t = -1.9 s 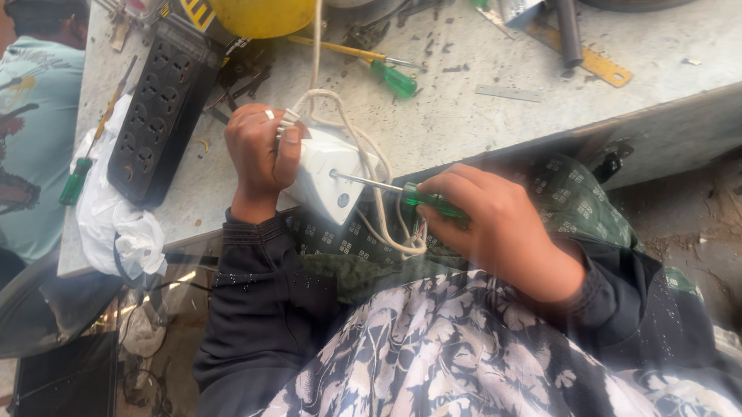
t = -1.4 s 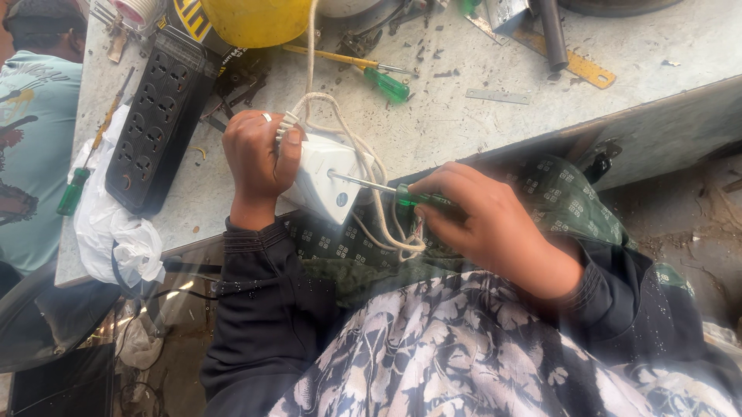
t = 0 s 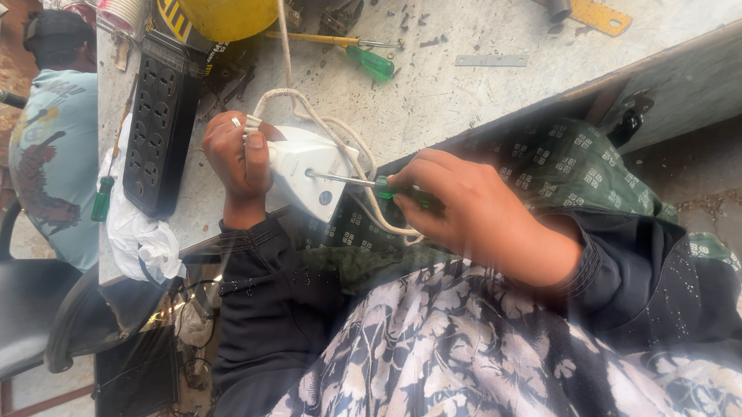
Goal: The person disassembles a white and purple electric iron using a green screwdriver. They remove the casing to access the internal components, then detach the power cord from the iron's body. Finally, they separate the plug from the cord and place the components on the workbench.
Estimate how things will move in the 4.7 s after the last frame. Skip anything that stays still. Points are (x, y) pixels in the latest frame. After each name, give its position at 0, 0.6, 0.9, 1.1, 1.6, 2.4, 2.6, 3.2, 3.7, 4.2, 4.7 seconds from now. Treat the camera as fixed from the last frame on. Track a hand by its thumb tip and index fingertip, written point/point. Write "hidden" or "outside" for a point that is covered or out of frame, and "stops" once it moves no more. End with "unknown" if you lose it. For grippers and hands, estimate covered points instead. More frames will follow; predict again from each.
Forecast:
white and purple electric iron: (290, 166) (290, 166) (306, 156) (297, 160) (275, 160) (276, 159) (275, 159) (281, 159) (277, 163) (292, 148) (290, 140)
large green-handled screwdriver: (385, 188) (382, 183) (391, 170) (388, 172) (389, 167) (391, 153) (400, 156) (398, 163) (380, 176) (387, 165) (384, 167)
white rear cover of the iron: (317, 183) (322, 179) (336, 169) (333, 169) (326, 170) (326, 169) (326, 171) (330, 169) (327, 171) (347, 156) (347, 158)
left hand: (259, 134)/(272, 136) (269, 129)/(272, 132) (289, 120)/(288, 124) (288, 120)/(285, 118) (291, 140)/(287, 121) (284, 142)/(290, 126) (285, 142)/(291, 127) (287, 141)/(289, 125) (286, 139)/(288, 120) (278, 144)/(289, 157) (333, 139)/(318, 136)
right hand: (400, 204)/(397, 187) (400, 202)/(391, 180) (410, 187)/(399, 164) (403, 189)/(392, 164) (400, 181)/(387, 145) (422, 170)/(424, 136) (446, 159)/(444, 141) (430, 178)/(418, 152) (415, 190)/(393, 172) (413, 184)/(401, 153) (405, 180)/(395, 155)

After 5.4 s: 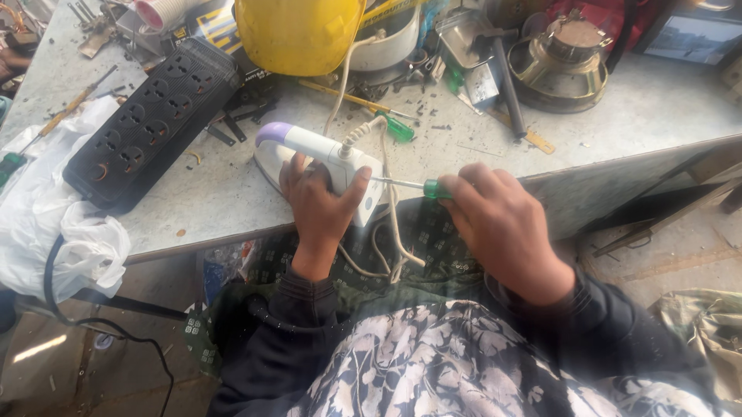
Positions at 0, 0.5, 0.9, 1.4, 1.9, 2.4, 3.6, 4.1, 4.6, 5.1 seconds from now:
white and purple electric iron: (319, 166) (319, 165) (313, 162) (278, 130) (295, 119) (320, 164) (356, 173) (357, 169) (362, 170) (356, 171)
large green-handled screwdriver: (434, 189) (433, 191) (431, 189) (476, 181) (484, 179) (461, 204) (459, 221) (446, 224) (448, 224) (459, 210)
white rear cover of the iron: (370, 192) (368, 190) (369, 180) (360, 163) (351, 144) (335, 197) (391, 204) (383, 197) (389, 200) (389, 201)
left hand: (367, 174)/(342, 171) (363, 167)/(340, 172) (370, 169)/(336, 169) (376, 166)/(341, 154) (348, 145)/(306, 121) (309, 178)/(311, 151) (378, 190)/(363, 166) (365, 182)/(348, 150) (373, 185)/(353, 151) (382, 189)/(366, 169)
right hand: (442, 202)/(444, 184) (439, 202)/(439, 187) (438, 204)/(425, 183) (475, 197)/(480, 172) (481, 190)/(486, 164) (463, 221)/(463, 189) (469, 244)/(458, 213) (455, 249)/(446, 216) (458, 247)/(447, 216) (474, 235)/(463, 201)

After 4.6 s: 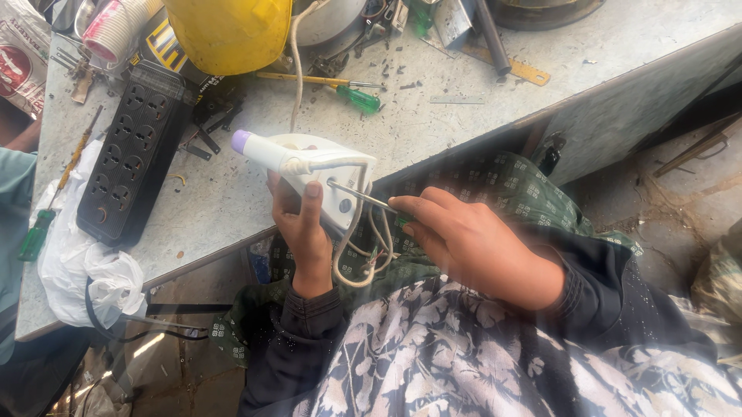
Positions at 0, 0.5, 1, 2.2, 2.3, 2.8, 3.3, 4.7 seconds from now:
white and purple electric iron: (305, 170) (311, 167) (303, 165) (297, 166) (298, 165) (293, 169) (294, 169) (288, 172)
large green-handled screwdriver: (397, 211) (405, 194) (412, 189) (405, 189) (407, 188) (410, 189) (408, 194) (408, 196)
white rear cover of the iron: (341, 193) (353, 189) (359, 178) (361, 175) (361, 174) (357, 181) (357, 183) (347, 173)
left hand: (314, 185)/(296, 150) (338, 181)/(325, 161) (356, 180)/(317, 154) (361, 183)/(316, 160) (360, 185)/(316, 159) (349, 186)/(322, 172) (349, 186)/(322, 175) (372, 188)/(374, 180)
right hand: (411, 233)/(394, 203) (427, 217)/(405, 185) (417, 208)/(409, 177) (411, 201)/(417, 182) (409, 202)/(419, 182) (413, 205)/(416, 180) (411, 209)/(414, 182) (426, 224)/(422, 177)

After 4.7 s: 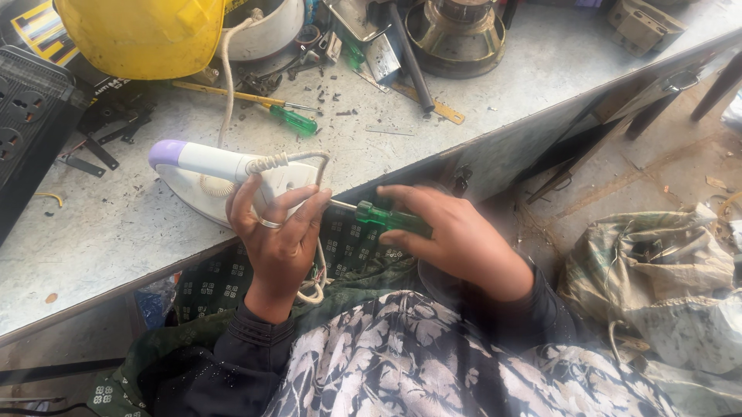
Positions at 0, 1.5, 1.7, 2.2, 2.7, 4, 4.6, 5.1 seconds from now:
white and purple electric iron: (230, 185) (238, 205) (232, 208) (232, 207) (229, 203) (235, 201) (234, 202) (243, 197)
large green-handled screwdriver: (366, 212) (376, 238) (367, 245) (343, 250) (339, 254) (345, 252) (337, 248) (361, 236)
white rear cover of the iron: (297, 189) (279, 232) (270, 235) (264, 232) (259, 231) (265, 230) (267, 230) (287, 219)
left hand: (322, 206)/(327, 196) (227, 220)/(237, 177) (216, 219)/(229, 175) (205, 218)/(228, 171) (193, 217)/(227, 169) (207, 219)/(227, 170) (211, 217)/(230, 170) (242, 210)/(231, 164)
right hand: (384, 239)/(380, 194) (402, 267)/(431, 218) (396, 283)/(429, 228) (363, 293)/(387, 243) (359, 297)/(387, 252) (364, 292)/(400, 246) (388, 276)/(395, 265) (395, 282)/(419, 236)

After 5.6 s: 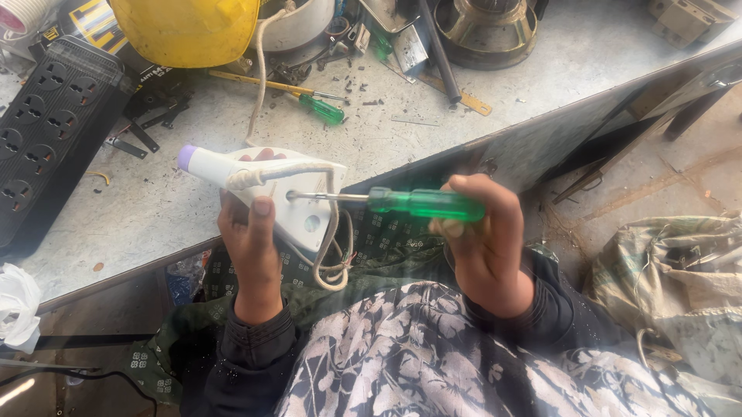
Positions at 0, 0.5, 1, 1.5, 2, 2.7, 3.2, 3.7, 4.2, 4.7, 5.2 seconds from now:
white and purple electric iron: (264, 189) (251, 187) (254, 186) (266, 183) (269, 181) (272, 181) (269, 182) (172, 143) (195, 69) (154, 103) (204, 200)
large green-handled screwdriver: (388, 200) (387, 195) (387, 206) (396, 205) (397, 204) (400, 194) (399, 183) (407, 169) (433, 149) (420, 160) (425, 138)
white rear cover of the iron: (306, 208) (310, 203) (314, 201) (327, 199) (329, 197) (337, 193) (335, 191) (313, 169) (287, 144) (257, 114) (238, 213)
left hand: (264, 199)/(256, 156) (279, 197)/(253, 159) (287, 195)/(274, 164) (313, 193)/(290, 162) (316, 191)/(290, 160) (329, 189)/(296, 180) (326, 191)/(294, 180) (298, 160)/(248, 138) (303, 134)/(273, 92) (237, 130)/(184, 99) (140, 224)/(183, 180)
right hand: (446, 221)/(454, 185) (427, 214)/(423, 184) (415, 223)/(411, 193) (414, 223)/(411, 194) (414, 217)/(408, 191) (415, 207)/(410, 182) (414, 188)/(404, 179) (419, 181)/(419, 160) (441, 159)/(442, 141) (429, 170)/(427, 151) (431, 147)/(429, 138)

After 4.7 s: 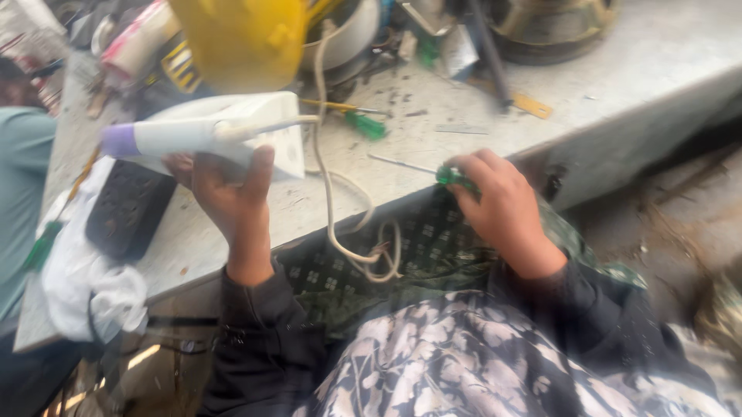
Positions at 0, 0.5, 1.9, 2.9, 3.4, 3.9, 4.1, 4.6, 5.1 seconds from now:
white and purple electric iron: (209, 137) (246, 216) (296, 204) (275, 209) (270, 205) (271, 199) (271, 190) (264, 194) (264, 194)
large green-handled screwdriver: (443, 174) (454, 150) (440, 157) stops
white rear cover of the iron: (292, 139) (275, 226) (359, 208) (343, 202) (354, 200) (373, 198) (380, 205) (349, 227) (344, 216)
left hand: (274, 155)/(233, 130) (197, 236)/(233, 198) (343, 211)/(325, 204) (336, 213)/(312, 206) (341, 224)/(311, 201) (323, 211)/(305, 198) (313, 203)/(291, 189) (325, 214)/(309, 208) (340, 227)/(327, 203)
right hand: (454, 183)/(451, 164) (462, 158)/(460, 149) (399, 221)/(402, 192) (346, 260)/(337, 170) (370, 247)/(343, 163) (378, 247)/(372, 167) (382, 249)/(381, 176) (370, 273)/(382, 181) (387, 231)/(382, 206)

